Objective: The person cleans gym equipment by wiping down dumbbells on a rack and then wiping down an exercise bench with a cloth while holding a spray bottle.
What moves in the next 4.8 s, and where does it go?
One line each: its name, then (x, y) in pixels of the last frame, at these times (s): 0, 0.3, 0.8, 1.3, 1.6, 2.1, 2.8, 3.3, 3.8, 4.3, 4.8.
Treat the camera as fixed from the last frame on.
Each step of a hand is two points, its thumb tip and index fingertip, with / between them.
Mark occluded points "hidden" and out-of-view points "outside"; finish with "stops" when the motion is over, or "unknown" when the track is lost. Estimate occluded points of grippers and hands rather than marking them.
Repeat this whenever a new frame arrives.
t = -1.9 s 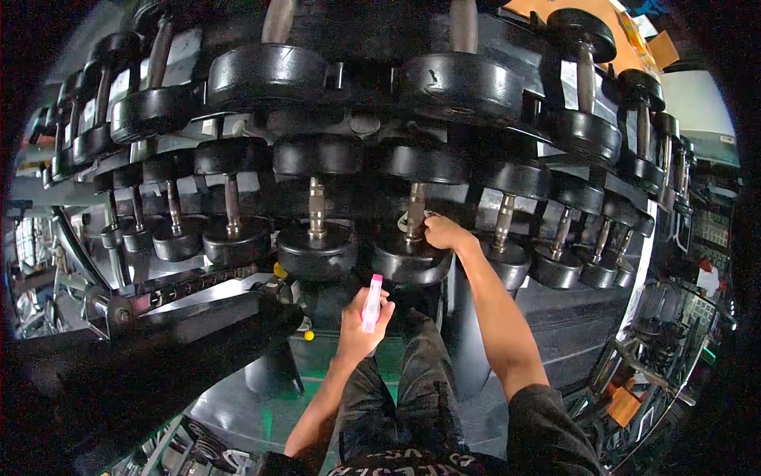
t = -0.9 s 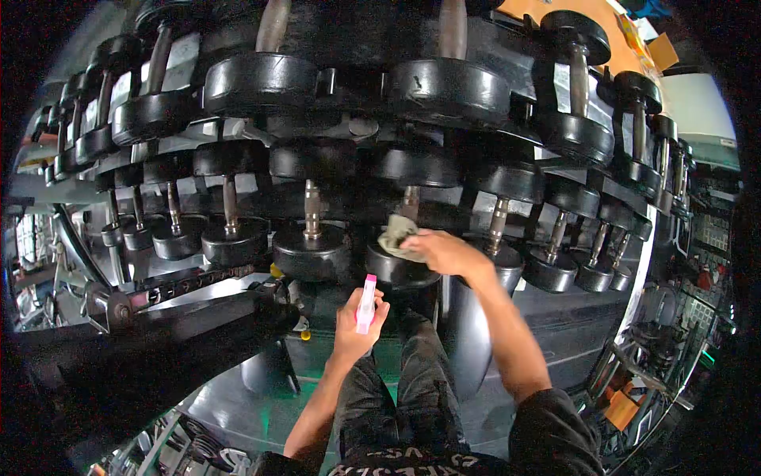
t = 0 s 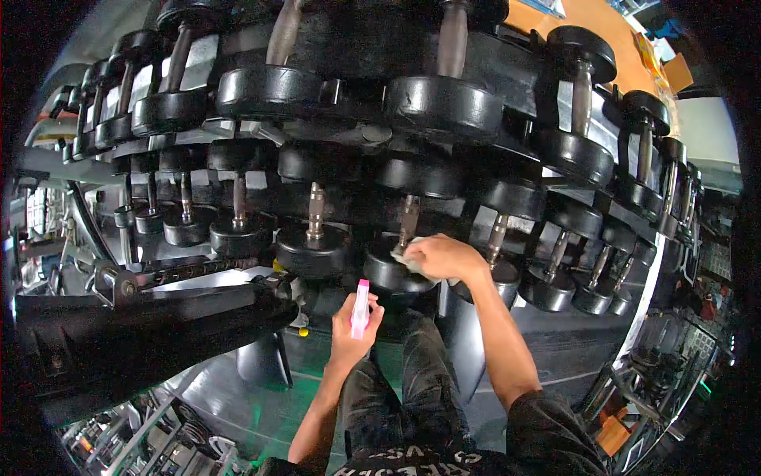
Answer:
clear spray bottle with pink nozzle: (359, 314) (360, 315) (359, 331) (366, 344) (375, 346) (354, 353) (358, 352) (338, 349) (340, 353) (354, 356) (343, 357)
pale gray-green cleaning cloth: (410, 255) (387, 235) (404, 252) (468, 314) (470, 338) (394, 274) (391, 274) (447, 270) (388, 268) (386, 272) (424, 262)
left hand: (381, 305)/(373, 296) (380, 305)/(374, 297) (379, 324)/(373, 315) (381, 344)/(376, 336) (390, 349)/(384, 341) (371, 350)/(366, 342) (376, 349)/(372, 342) (357, 347)/(352, 340) (360, 352)/(355, 342) (374, 354)/(370, 345) (366, 354)/(362, 346)
right hand: (416, 254)/(408, 252) (361, 238)/(363, 233) (417, 254)/(405, 249) (491, 310)/(477, 296) (492, 337)/(476, 319) (377, 284)/(366, 270) (392, 290)/(379, 276) (446, 273)/(449, 262) (373, 282)/(361, 270) (372, 289)/(362, 277) (423, 278)/(440, 262)

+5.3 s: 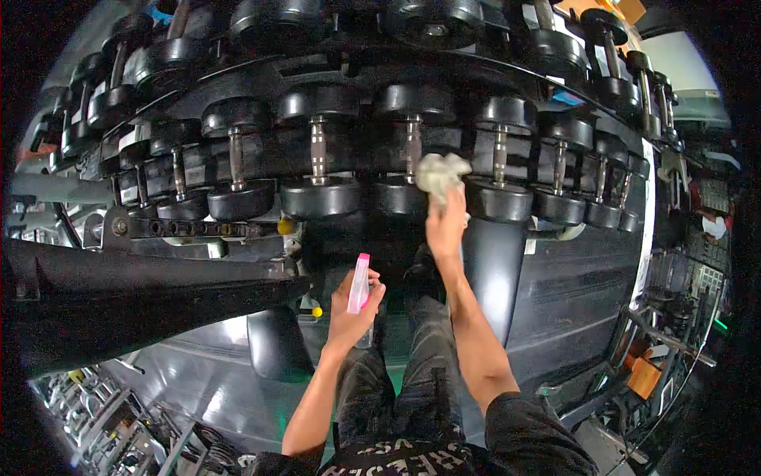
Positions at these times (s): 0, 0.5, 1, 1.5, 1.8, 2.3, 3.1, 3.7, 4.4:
clear spray bottle with pink nozzle: (358, 292) (368, 298) (352, 298) (375, 309) (404, 314) (412, 304) (351, 303) (336, 311) (335, 377)
pale gray-green cleaning cloth: (441, 177) (405, 192) (413, 186) (410, 200) (452, 211) (419, 218) (398, 223) (387, 230) (467, 256)
left hand: (383, 284)/(377, 274) (392, 289)/(386, 280) (375, 287)/(369, 280) (399, 299)/(392, 289) (427, 302)/(420, 292) (432, 299)/(428, 291) (371, 301)/(369, 293) (357, 309)/(354, 300) (366, 372)/(360, 363)
right hand: (431, 196)/(438, 182) (380, 215)/(371, 204) (404, 205)/(405, 186) (420, 214)/(410, 196) (454, 220)/(458, 212) (429, 203)/(423, 193) (422, 211)/(411, 202) (410, 212)/(399, 202) (494, 257)/(477, 240)

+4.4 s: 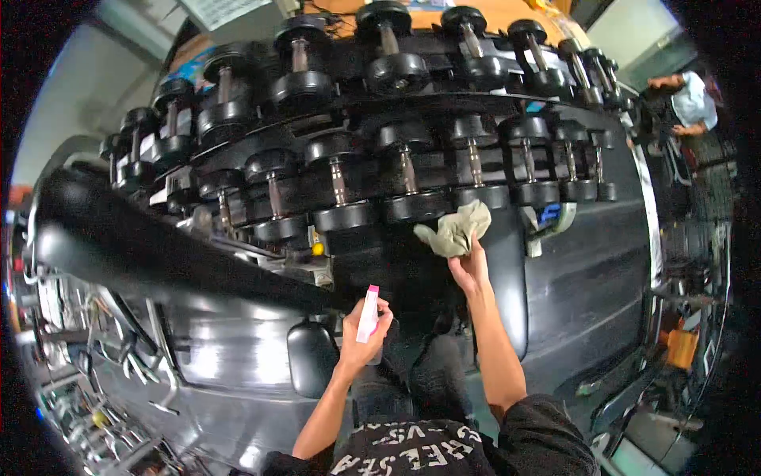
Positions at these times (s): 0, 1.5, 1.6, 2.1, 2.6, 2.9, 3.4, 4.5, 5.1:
clear spray bottle with pink nozzle: (367, 318) (455, 400) (453, 385) (412, 343) (394, 346) (382, 337) (400, 288) (485, 153) (500, 168)
pale gray-green cleaning cloth: (455, 231) (531, 308) (532, 299) (527, 269) (517, 274) (493, 272) (496, 248) (524, 153) (450, 117)
left hand: (390, 310)/(385, 304) (479, 382)/(471, 374) (477, 368)/(469, 359) (436, 324)/(428, 314) (416, 327)/(409, 316) (401, 321)/(396, 313) (418, 274)/(413, 267) (496, 146)/(490, 150) (504, 155)/(498, 153)
right hand: (475, 227)/(460, 218) (556, 295)/(531, 290) (557, 284)/(532, 278) (549, 254)/(526, 243) (539, 254)/(513, 248) (513, 245)/(486, 243) (509, 233)/(492, 234) (534, 145)/(526, 145) (443, 141)/(439, 138)

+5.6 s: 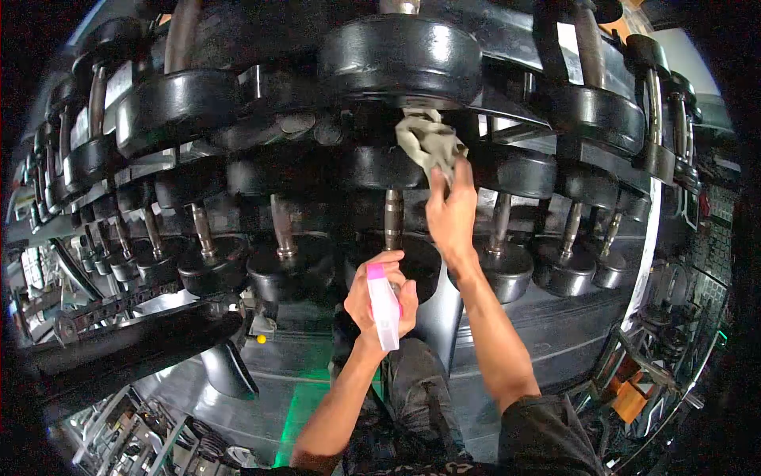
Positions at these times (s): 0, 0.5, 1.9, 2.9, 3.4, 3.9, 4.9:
pale gray-green cleaning cloth: (429, 143) (349, 144) hidden hidden (316, 152) (340, 144) (380, 132)
left hand: (414, 276)/(398, 267) (411, 279)/(396, 267) (402, 281)/(391, 265) (400, 287)/(392, 271) (400, 288)/(394, 271) (402, 288)/(393, 271) (401, 280)/(396, 276)
right hand: (430, 173)/(439, 148) (346, 185)/(333, 170) (419, 124)/(429, 102) (397, 98)/(404, 81) (411, 100)/(420, 83) (420, 102)/(430, 86) (413, 130)/(416, 116)

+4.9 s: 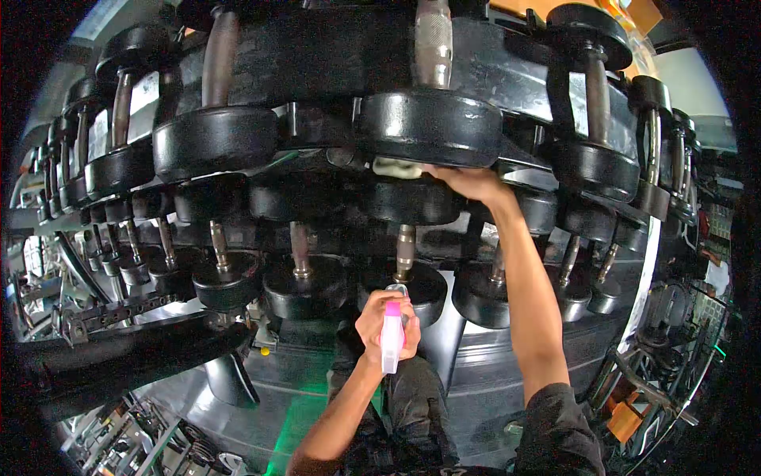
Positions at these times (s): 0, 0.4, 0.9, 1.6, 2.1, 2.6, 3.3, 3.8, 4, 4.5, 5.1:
pale gray-green cleaning cloth: (398, 168) (338, 192) (457, 196) (351, 200) (468, 191) (377, 185) (415, 199) (390, 203) (471, 196) (348, 185) (442, 245)
left hand: (415, 308)/(411, 305) (416, 310)/(411, 304) (416, 307)/(412, 304) (414, 309)/(409, 303) (415, 308)/(409, 305) (411, 308)/(405, 302) (416, 309)/(408, 304) (414, 309)/(401, 295) (412, 309)/(398, 295) (414, 309)/(404, 301) (411, 307)/(403, 298)
right hand: (429, 168)/(432, 154) (355, 199)/(343, 186) (450, 223)/(451, 207) (366, 229)/(353, 216) (466, 210)/(473, 200) (348, 220)/(344, 210) (411, 216)/(405, 200) (400, 230)/(386, 211) (465, 202)/(469, 192) (346, 225)/(343, 215) (456, 229)/(446, 225)

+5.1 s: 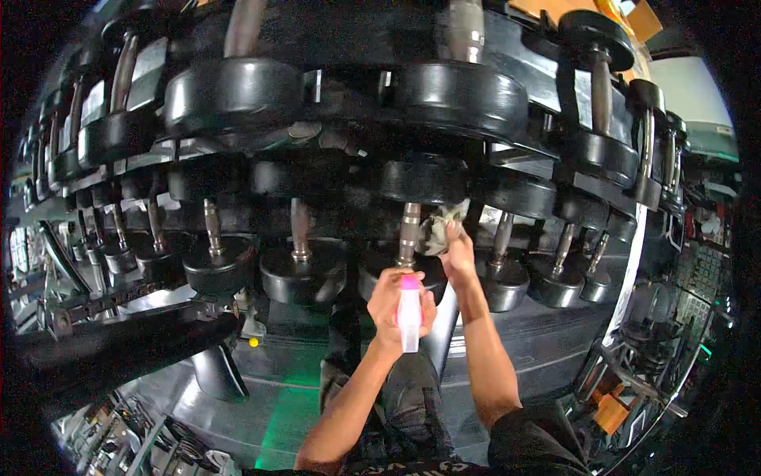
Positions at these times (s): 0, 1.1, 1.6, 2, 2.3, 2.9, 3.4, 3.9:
clear spray bottle with pink nozzle: (409, 313) (385, 321) (376, 312) (398, 310) (405, 303) (378, 319) (332, 323) (325, 309)
pale gray-green cleaning cloth: (444, 228) (358, 214) (434, 223) (477, 267) (479, 273) (391, 248) (356, 238) (391, 273)
left hand: (427, 283)/(420, 274) (407, 293)/(400, 291) (401, 284)/(393, 285) (418, 301)/(412, 287) (421, 301)/(414, 296) (396, 311)/(391, 306) (355, 312)/(352, 309) (348, 302)/(345, 297)
right hand: (458, 213)/(447, 209) (374, 197)/(360, 192) (463, 220)/(455, 208) (502, 267)/(485, 254) (492, 277)/(483, 260) (410, 257)/(397, 242) (363, 241)/(365, 234) (423, 282)/(415, 275)

